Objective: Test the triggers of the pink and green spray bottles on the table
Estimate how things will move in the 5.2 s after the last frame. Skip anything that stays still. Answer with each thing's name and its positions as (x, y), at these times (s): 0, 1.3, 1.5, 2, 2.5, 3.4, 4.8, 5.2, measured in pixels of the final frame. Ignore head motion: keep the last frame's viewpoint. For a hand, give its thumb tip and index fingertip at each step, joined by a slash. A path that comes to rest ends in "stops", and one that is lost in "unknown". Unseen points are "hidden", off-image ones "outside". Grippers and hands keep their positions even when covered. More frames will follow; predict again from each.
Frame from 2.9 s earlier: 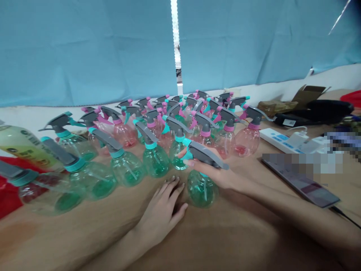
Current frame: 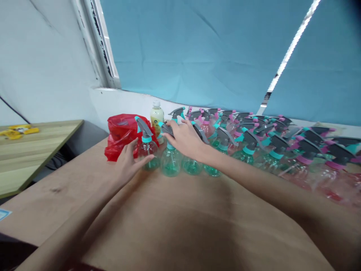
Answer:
green spray bottle with grey trigger head: (148, 149) (167, 149) stops
green spray bottle with grey trigger head: (170, 153) (307, 220) (306, 213) (301, 192) stops
left hand: (152, 155)/(141, 139) (335, 262)/(302, 201) (335, 254)/(302, 196) (270, 215)/(264, 192) (268, 213)/(262, 192) stops
right hand: (164, 134)/(168, 126) (340, 208)/(313, 186) (331, 192)/(314, 182) (307, 170)/(301, 167) (308, 170)/(301, 172) (302, 172)/(290, 159) (303, 172)/(293, 158) (304, 171)/(295, 162)

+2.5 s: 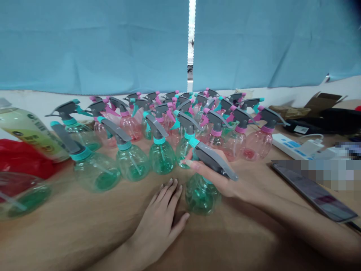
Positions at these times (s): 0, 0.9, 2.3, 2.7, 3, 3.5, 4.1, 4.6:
right hand: (189, 167)/(189, 167) (189, 167)/(182, 152) (190, 168)/(181, 151) (189, 167)/(183, 156) (193, 161)/(191, 165) (192, 163)/(189, 164) (193, 164)/(187, 152) (193, 163)/(187, 151)

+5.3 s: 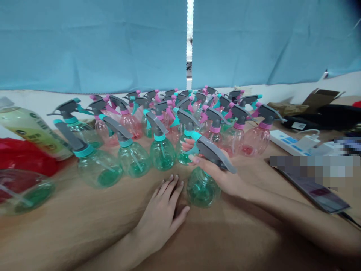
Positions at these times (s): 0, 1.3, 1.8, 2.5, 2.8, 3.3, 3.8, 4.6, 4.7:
right hand: (192, 161)/(185, 144) (192, 158)/(197, 162) (191, 162)/(186, 150) (191, 163)/(187, 150) (191, 163)/(186, 149) (191, 162)/(186, 149) (192, 162)/(185, 145) (192, 158)/(197, 162) (193, 158)/(198, 163)

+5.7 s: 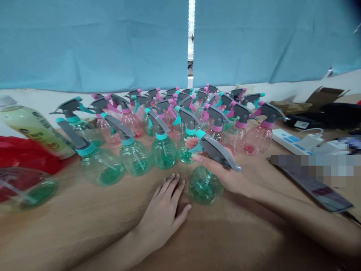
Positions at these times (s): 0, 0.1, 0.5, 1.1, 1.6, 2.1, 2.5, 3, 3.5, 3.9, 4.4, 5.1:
green spray bottle with grey trigger head: (206, 175) (206, 175) (206, 175) (206, 176) (208, 176) (208, 176) (207, 176) (207, 176) (207, 176) (206, 177) (122, 206) (50, 177)
green spray bottle with grey trigger head: (98, 160) (98, 160) (98, 160) (98, 160) (98, 160) (98, 160) (98, 160) (98, 160) (98, 160) (98, 160) (98, 160) (101, 166)
left hand: (189, 205)/(185, 182) (189, 205)/(185, 182) (189, 205)/(185, 182) (189, 206)/(185, 183) (189, 205)/(185, 182) (189, 205)/(186, 183) (189, 205)/(186, 183) (189, 205)/(185, 182) (188, 205)/(185, 182) (189, 205)/(186, 182) (124, 229)/(106, 198) (51, 197)/(28, 182)
right hand: (193, 158)/(189, 147) (193, 158)/(190, 148) (193, 158)/(193, 154) (194, 158)/(190, 146) (194, 156)/(198, 158) (194, 158)/(194, 156) (194, 160)/(190, 145) (194, 159)/(191, 146) (194, 160)/(191, 147) (193, 159)/(191, 148) (58, 210)/(72, 185) (16, 150)/(30, 134)

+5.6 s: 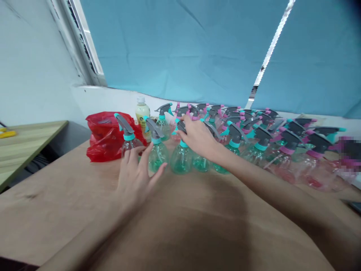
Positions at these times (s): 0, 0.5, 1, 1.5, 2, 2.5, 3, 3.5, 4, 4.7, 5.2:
green spray bottle with grey trigger head: (182, 151) (222, 196) (262, 195) (259, 194) (267, 189) (269, 189) (267, 188) (268, 187) (267, 187) (267, 187) hidden
left hand: (165, 163)/(155, 144) (234, 226)/(225, 185) (283, 221)/(273, 186) (280, 214)/(263, 180) (261, 208)/(249, 181) (259, 208)/(245, 183) (254, 206)/(246, 185) unknown
right hand: (181, 131)/(181, 122) (253, 197)/(234, 156) (347, 230)/(291, 160) (283, 173)/(275, 163) (287, 166)/(275, 163) (289, 161)/(277, 169) (281, 165)/(274, 159) (280, 164)/(271, 151) stops

